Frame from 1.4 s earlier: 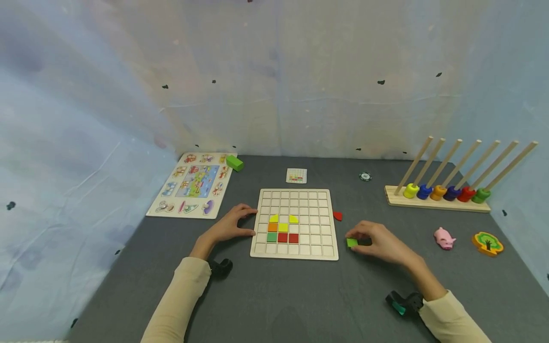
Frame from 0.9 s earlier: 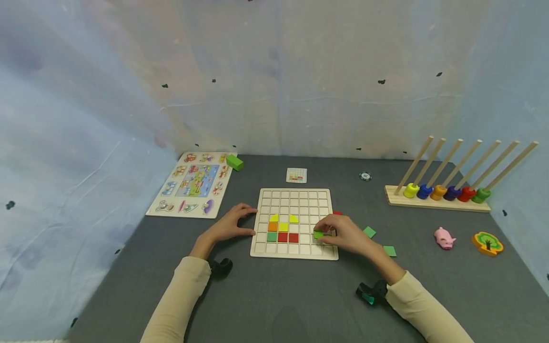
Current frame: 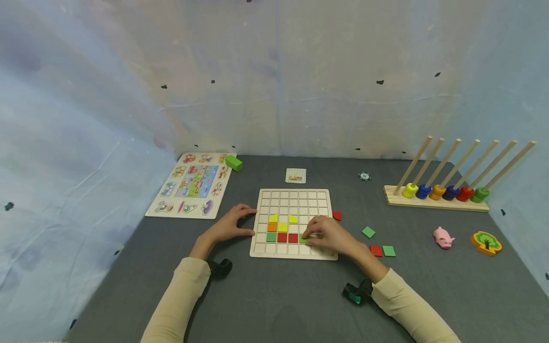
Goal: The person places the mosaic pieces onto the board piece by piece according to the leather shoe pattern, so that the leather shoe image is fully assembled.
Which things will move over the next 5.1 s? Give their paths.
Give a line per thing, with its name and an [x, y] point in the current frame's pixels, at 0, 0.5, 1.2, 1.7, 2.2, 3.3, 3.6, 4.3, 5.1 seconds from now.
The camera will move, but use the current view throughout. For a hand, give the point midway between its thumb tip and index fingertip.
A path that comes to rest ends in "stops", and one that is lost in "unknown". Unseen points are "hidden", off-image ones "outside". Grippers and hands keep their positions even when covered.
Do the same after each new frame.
green square tile: [368, 232] [368, 232] [368, 232] [368, 232] [369, 232] [322, 237] [318, 238] stops
right hand: [301, 243] [317, 228] [349, 230] [359, 232] [363, 233] [318, 239] [312, 240] [312, 242] [340, 229]

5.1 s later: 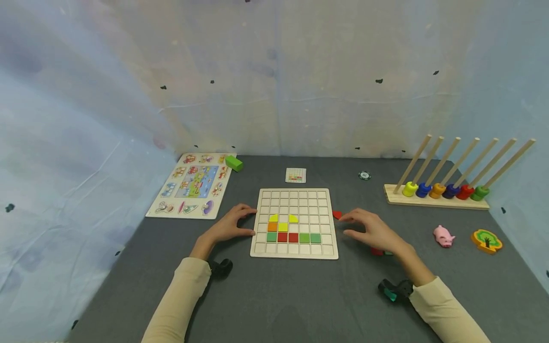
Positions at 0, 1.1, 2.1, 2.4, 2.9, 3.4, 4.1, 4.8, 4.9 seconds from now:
green square tile: [389, 252] [389, 252] [388, 250] [375, 239] [320, 231] [293, 229] stops
right hand: [340, 229] [370, 249] [385, 252] [371, 241] [315, 233] [289, 230] [290, 231] [336, 230] [342, 233]

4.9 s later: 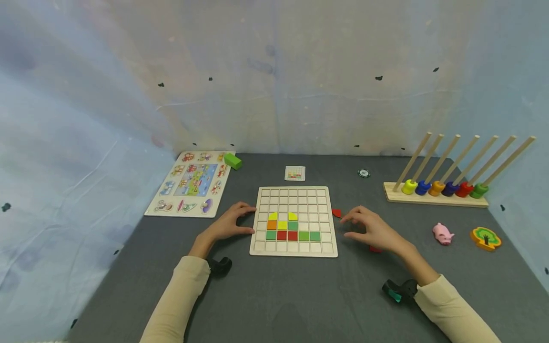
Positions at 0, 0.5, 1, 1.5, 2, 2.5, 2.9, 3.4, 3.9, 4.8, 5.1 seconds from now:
red square tile: [375, 249] [375, 249] [374, 247] [351, 236] [319, 226] [305, 225] stops
right hand: [341, 231] [361, 245] [365, 250] [344, 239] [310, 229] [297, 227] [296, 229] [298, 227] [317, 212] [334, 212] [328, 209]

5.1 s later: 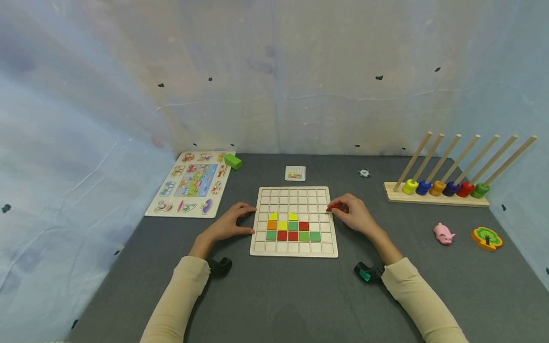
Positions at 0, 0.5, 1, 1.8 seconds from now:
red rounded tile: [331, 207] [316, 219] [314, 226] [314, 226]
right hand: [328, 209] [313, 216] [307, 219] [307, 222]

